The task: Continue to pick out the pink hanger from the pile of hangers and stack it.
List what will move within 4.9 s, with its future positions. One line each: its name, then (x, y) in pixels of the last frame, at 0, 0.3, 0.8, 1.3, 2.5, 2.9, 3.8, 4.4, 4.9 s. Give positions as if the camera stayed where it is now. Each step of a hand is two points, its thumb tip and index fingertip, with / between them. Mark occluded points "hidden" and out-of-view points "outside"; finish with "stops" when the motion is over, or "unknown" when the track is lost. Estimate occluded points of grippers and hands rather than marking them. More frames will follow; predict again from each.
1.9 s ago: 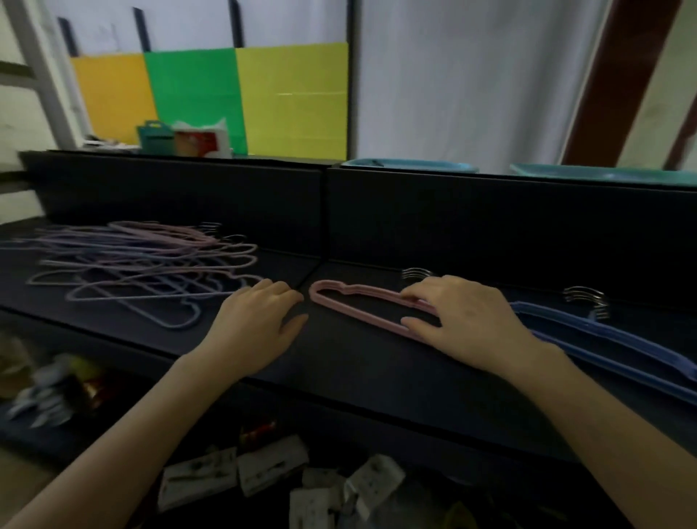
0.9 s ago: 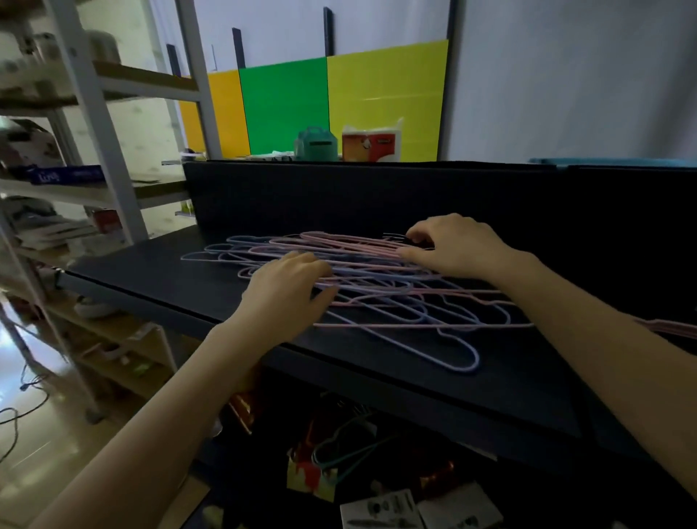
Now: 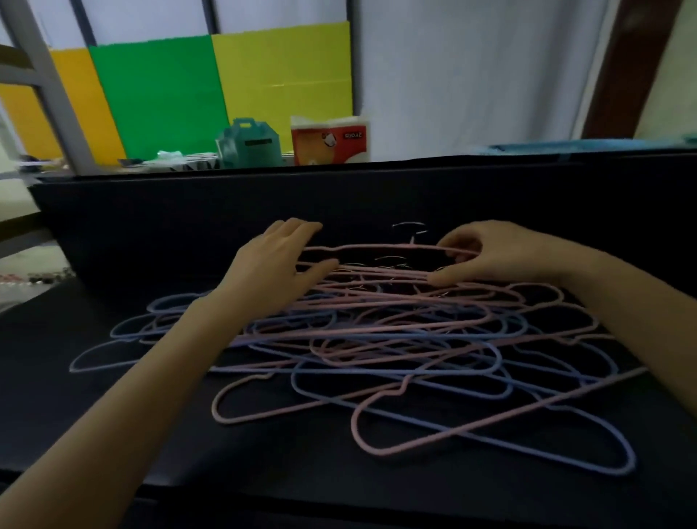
pink hanger: (397, 260) (495, 236) (569, 289) outside outside outside outside outside outside
pink hanger: (381, 278) (381, 278) (393, 284) (524, 265) outside outside hidden hidden hidden
left hand: (339, 255)/(325, 210) (371, 287)/(365, 237) (371, 305)/(379, 266) (529, 307)/(506, 235) outside outside outside/(696, 300) outside/(682, 314) outside/(678, 316)
right hand: (422, 285)/(431, 246) (510, 271)/(538, 221) (597, 341)/(628, 283) outside outside outside outside outside outside

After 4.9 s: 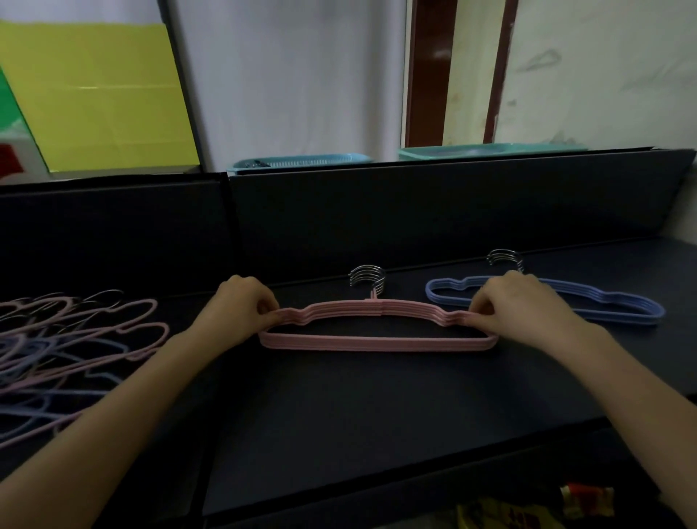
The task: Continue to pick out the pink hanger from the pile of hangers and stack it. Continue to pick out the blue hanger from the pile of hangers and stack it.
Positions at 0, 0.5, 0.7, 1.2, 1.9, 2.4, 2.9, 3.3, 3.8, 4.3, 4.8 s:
pink hanger: hidden outside outside outside outside outside outside outside outside (231, 337) (459, 345)
pink hanger: hidden hidden hidden outside outside outside outside outside outside (45, 366) (312, 347)
left hand: (290, 315)/(280, 312) (244, 321)/(238, 301) (168, 366)/(158, 350) outside outside outside outside outside outside outside/(42, 319) (289, 384)/(289, 307)
right hand: (454, 316)/(467, 314) (367, 310)/(353, 284) (304, 330)/(291, 299) outside outside outside outside/(34, 263) outside outside/(60, 299) (201, 449)/(338, 308) (476, 437)/(537, 319)

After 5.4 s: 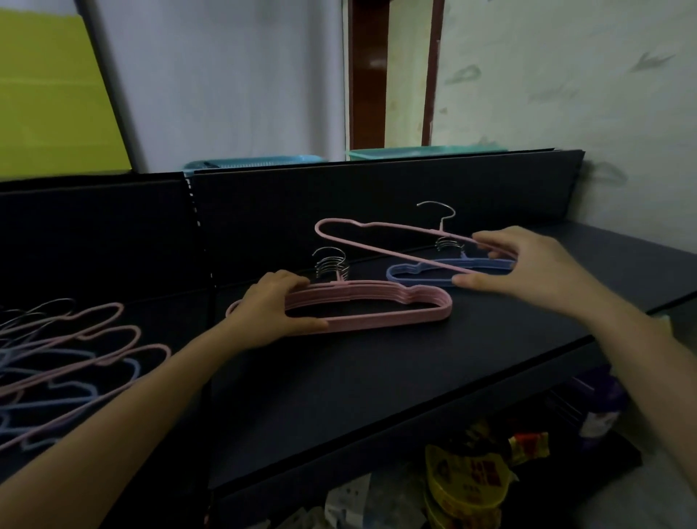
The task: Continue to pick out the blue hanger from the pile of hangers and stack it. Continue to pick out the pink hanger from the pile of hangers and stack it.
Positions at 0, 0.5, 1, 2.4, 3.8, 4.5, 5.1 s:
pink hanger: (432, 248) (386, 264) (346, 295) (354, 298) hidden hidden hidden
left hand: (327, 323)/(313, 278) (314, 288)/(294, 280) (256, 300)/(254, 290) (257, 298)/(238, 288) outside outside outside
right hand: (455, 280)/(463, 228) (409, 287)/(408, 244) (361, 319)/(364, 266) (398, 286)/(389, 263) outside outside outside

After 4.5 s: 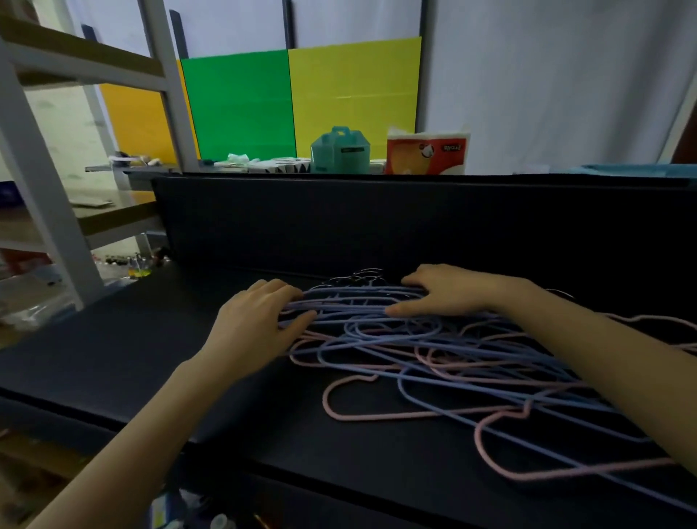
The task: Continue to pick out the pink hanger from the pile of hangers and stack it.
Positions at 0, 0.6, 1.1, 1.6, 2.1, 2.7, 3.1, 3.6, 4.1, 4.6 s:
blue hanger: (381, 299) (427, 261) (475, 283) outside hidden hidden hidden outside outside outside
blue hanger: hidden (344, 301) (350, 292) (465, 308) outside outside outside outside outside outside
left hand: (316, 306)/(308, 284) (320, 310)/(319, 281) (326, 310)/(327, 281) (420, 336)/(426, 261) outside outside outside outside outside outside
right hand: (382, 308)/(398, 278) (445, 279)/(479, 242) (494, 315)/(560, 277) outside unknown

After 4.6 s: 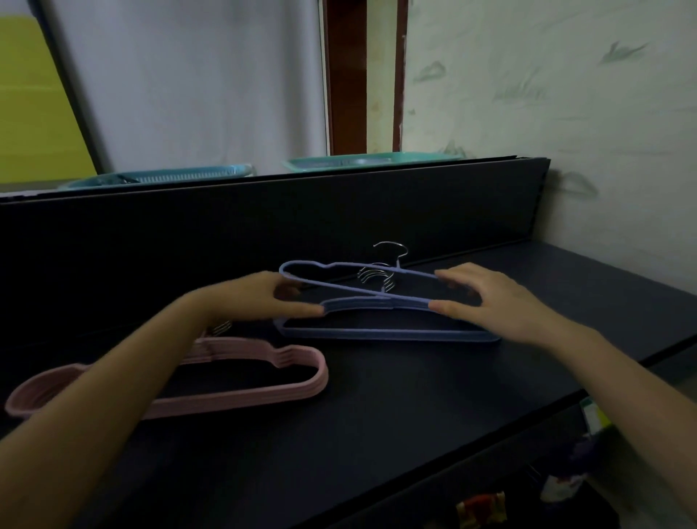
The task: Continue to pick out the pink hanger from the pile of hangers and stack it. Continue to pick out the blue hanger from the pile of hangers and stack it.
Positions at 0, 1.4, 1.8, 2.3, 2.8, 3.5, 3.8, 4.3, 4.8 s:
blue hanger: (392, 282) (389, 311) (388, 314) (388, 314) hidden hidden hidden hidden hidden
left hand: (330, 314)/(316, 298) (291, 306)/(285, 304) (303, 310)/(293, 291) outside unknown
right hand: (433, 303)/(429, 269) (478, 305)/(485, 297) (400, 305)/(393, 285) (118, 417)/(103, 367) outside unknown

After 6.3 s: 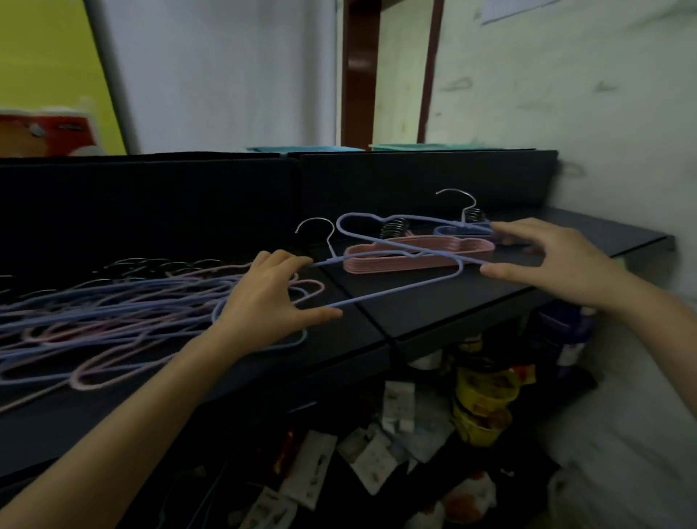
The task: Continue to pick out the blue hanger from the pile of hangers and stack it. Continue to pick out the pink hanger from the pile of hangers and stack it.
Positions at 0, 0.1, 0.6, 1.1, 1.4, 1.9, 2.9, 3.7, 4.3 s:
blue hanger: (452, 240) (476, 239) (544, 213) (555, 192) (553, 186) (547, 187) (505, 220) (502, 224) (514, 221)
blue hanger: (340, 280) (368, 277) (465, 234) (487, 223) (489, 229) (486, 234) hidden hidden hidden
left hand: (344, 310)/(317, 253) (382, 304)/(351, 248) (484, 244)/(461, 208) (502, 227)/(482, 203) (503, 233)/(484, 209) (498, 239)/(481, 214) (450, 222)/(442, 225) (440, 226)/(436, 227) (456, 216)/(439, 206)
right hand: (483, 269)/(482, 222) (512, 267)/(505, 223) (573, 231)/(565, 204) (576, 201)/(570, 183) (575, 194)/(563, 179) (570, 197)/(554, 178) (518, 230)/(505, 208) (544, 226)/(542, 228) (520, 211)/(508, 201)

